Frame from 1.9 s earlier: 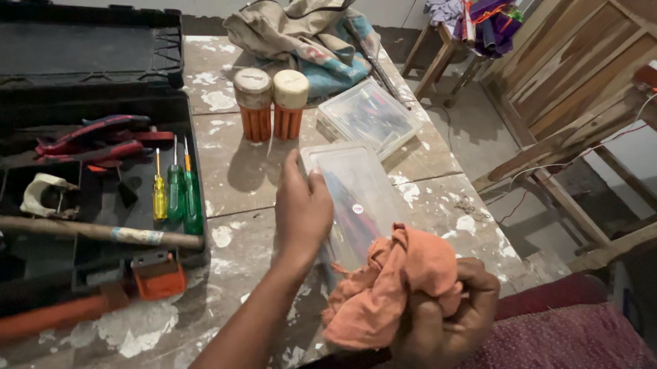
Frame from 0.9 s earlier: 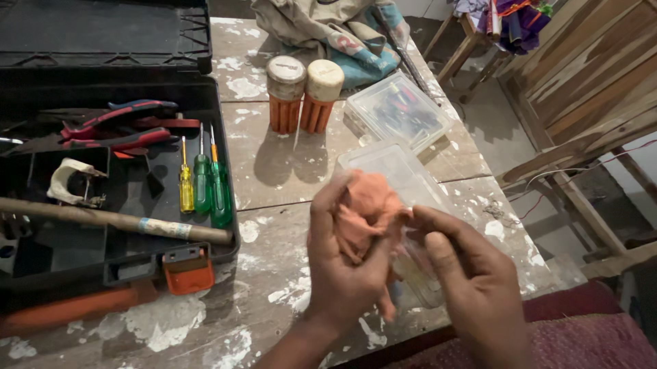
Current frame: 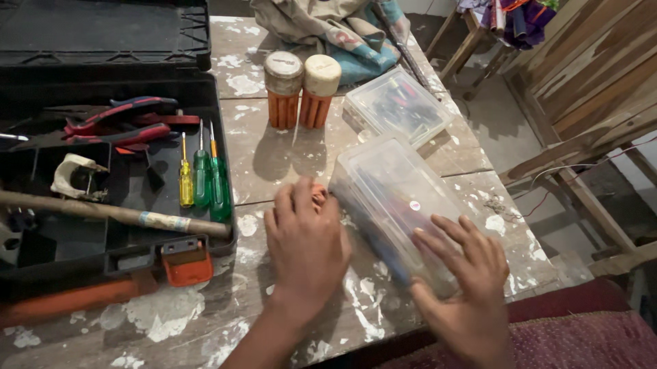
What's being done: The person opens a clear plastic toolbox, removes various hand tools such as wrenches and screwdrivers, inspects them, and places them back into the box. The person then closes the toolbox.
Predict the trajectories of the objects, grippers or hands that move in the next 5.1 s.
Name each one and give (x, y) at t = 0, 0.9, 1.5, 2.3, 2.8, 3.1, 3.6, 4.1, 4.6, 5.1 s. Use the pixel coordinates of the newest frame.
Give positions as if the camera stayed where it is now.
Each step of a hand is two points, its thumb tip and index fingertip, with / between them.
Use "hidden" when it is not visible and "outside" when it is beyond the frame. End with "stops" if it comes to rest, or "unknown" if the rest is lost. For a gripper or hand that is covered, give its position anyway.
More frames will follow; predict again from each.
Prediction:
long deep clear plastic box with round sticker: (402, 213) (435, 198) (470, 203) (482, 206) (492, 220) (498, 225) stops
flat clear plastic toolbox with hinged lid: (397, 110) (397, 110) (397, 110) (397, 110) (397, 110) (397, 110) (396, 112) (399, 108) (405, 106) (376, 144)
left hand: (334, 224)/(327, 209) (408, 157)/(376, 134) (427, 181)/(391, 164) (423, 170)/(413, 160) (405, 180)/(380, 176) (354, 177)/(332, 171) (340, 210)/(317, 189) (347, 181)/(314, 174) (340, 175)/(321, 169) (302, 171)/(297, 152)
right hand: (416, 283)/(417, 234) (461, 225)/(473, 197) (517, 225)/(518, 188) (427, 222)/(450, 161) (444, 211)/(490, 165) (408, 185)/(451, 138) (397, 117)/(431, 117) (407, 111)/(434, 119) (432, 91)/(470, 111) (428, 139)/(441, 132)

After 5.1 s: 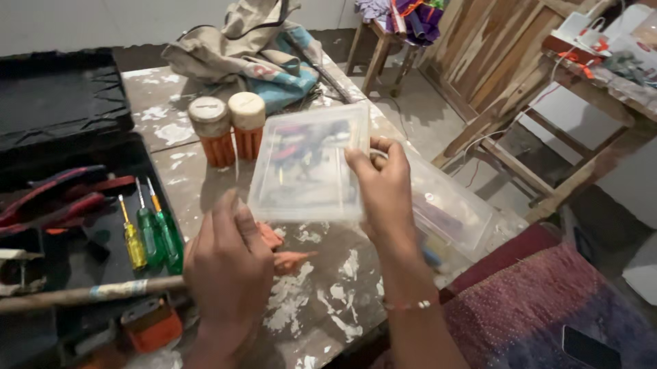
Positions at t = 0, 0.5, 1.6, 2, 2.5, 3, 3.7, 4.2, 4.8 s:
flat clear plastic toolbox with hinged lid: (310, 164) (285, 244) (303, 214) (308, 208) (283, 218) (294, 218) (297, 215) (298, 216) (308, 218)
left hand: (242, 210)/(233, 193) (251, 289)/(243, 273) (270, 227)/(262, 202) (285, 193)/(262, 168) (267, 210)/(233, 210) (266, 212)/(241, 209) (268, 209)/(244, 224) (264, 210)/(242, 184) (287, 202)/(276, 186)
right hand: (350, 150)/(362, 140) (323, 210)/(316, 200) (340, 221)/(348, 200) (338, 211)/(344, 194) (323, 201)/(321, 182) (328, 236)/(337, 210) (325, 170)/(327, 154) (329, 173)/(319, 159) (329, 178)/(321, 162)

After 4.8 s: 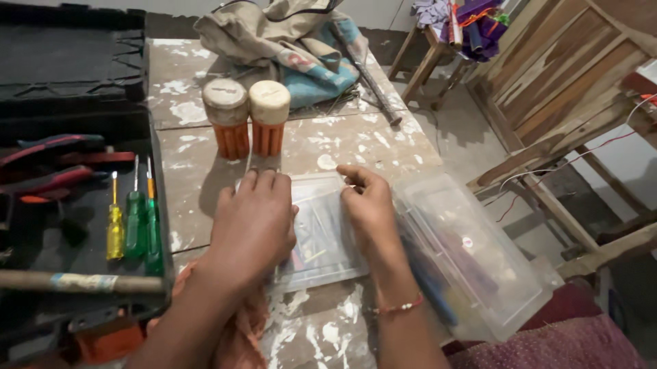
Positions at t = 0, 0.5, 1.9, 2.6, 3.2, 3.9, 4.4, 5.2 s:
flat clear plastic toolbox with hinged lid: (313, 232) (312, 228) (264, 242) (262, 273) (285, 222) stops
small pliers with blue and red handles: hidden hidden hidden (265, 259) (271, 243) (277, 228) (284, 227) (211, 175)
left hand: (292, 213)/(283, 191) (300, 203)/(290, 181) (155, 165)/(175, 160) (142, 245)/(82, 230) (264, 205)/(254, 211) (246, 185)/(243, 181) (259, 185)/(248, 181) (187, 164)/(231, 165)
right hand: (345, 190)/(340, 170) (356, 212)/(349, 177) (288, 207)/(283, 192) (185, 302)/(176, 268) (266, 264)/(260, 242) (282, 246)/(296, 238) (279, 246)/(305, 243) (200, 195)/(209, 164)

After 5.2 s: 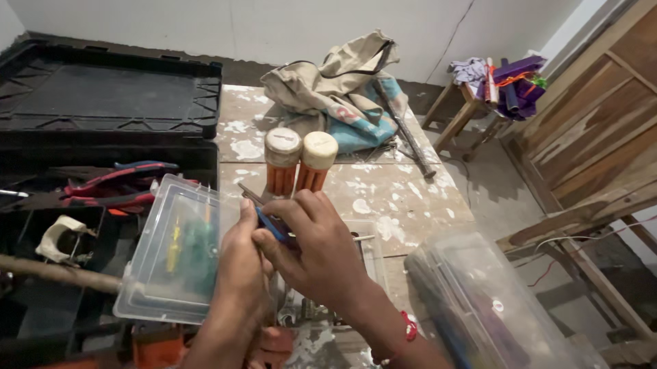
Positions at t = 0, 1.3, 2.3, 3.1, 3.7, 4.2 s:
small pliers with blue and red handles: (269, 218) (293, 209) (407, 327) (403, 321) hidden hidden
metal T-handle socket wrench: (363, 240) (363, 240) (363, 240) (363, 240) (363, 240) (342, 242)
left hand: (247, 204)/(282, 209) (284, 223)/(294, 207) (388, 315)/(393, 295) (368, 308)/(370, 281) (317, 254)/(314, 235) (304, 248)/(303, 233)
right hand: (260, 236)/(271, 209) (330, 213)/(316, 209) (420, 344)/(436, 329) (411, 336)/(422, 327) (362, 274)/(372, 268) (337, 254)/(351, 255)

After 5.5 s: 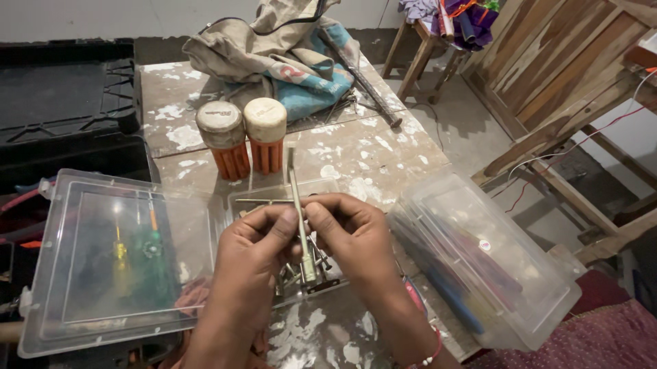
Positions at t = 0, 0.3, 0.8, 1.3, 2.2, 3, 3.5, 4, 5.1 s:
metal T-handle socket wrench: (299, 213) (297, 216) (300, 202) (308, 240) (305, 194) (419, 263) (406, 267) (409, 263) (390, 280)
left hand: (290, 215)/(304, 216) (291, 219)/(304, 214) (292, 221)/(288, 215) (263, 234)/(261, 194) (287, 232)/(283, 232) (351, 263)/(341, 255) (344, 255)/(334, 249) (347, 256)/(336, 246) (252, 217)/(252, 203)
right hand: (311, 210)/(303, 207) (307, 216)/(300, 208) (305, 211)/(301, 215) (309, 222)/(299, 234) (309, 217)/(305, 200) (418, 265)/(423, 259) (401, 271)/(406, 268) (400, 265)/(405, 260) (306, 241)/(321, 239)

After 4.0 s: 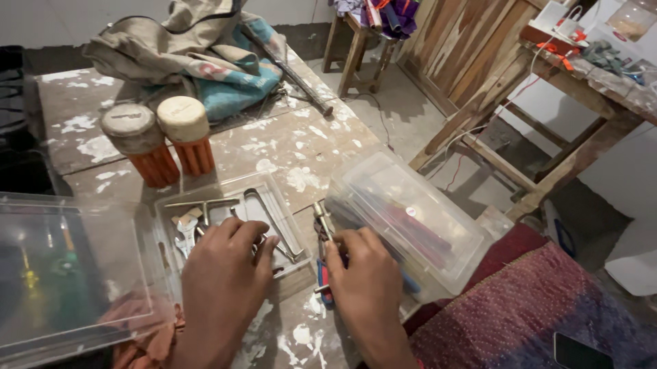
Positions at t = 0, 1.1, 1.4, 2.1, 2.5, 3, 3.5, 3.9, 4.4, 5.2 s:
metal T-handle socket wrench: (330, 238) (309, 251) stops
thin metal nail: hidden hidden (230, 202) (189, 231) (178, 230) (209, 195) (179, 234) (154, 228) (176, 220) hidden
left hand: (274, 241)/(264, 234) (167, 217)/(167, 202) (186, 214)/(185, 203) (181, 206)/(170, 188) (166, 205)/(168, 193) (185, 213)/(194, 215) (153, 205)/(158, 191) (133, 210)/(133, 195) (155, 205)/(148, 197) (271, 233)/(257, 211)
right hand: (330, 243)/(336, 238) (234, 234)/(250, 230) (236, 219)/(250, 219) (196, 231)/(200, 234) (190, 237)/(174, 224) (196, 216)/(199, 210) (191, 234)/(180, 223) (152, 262)/(148, 220) (185, 233)/(189, 226) (333, 243)/(341, 239)

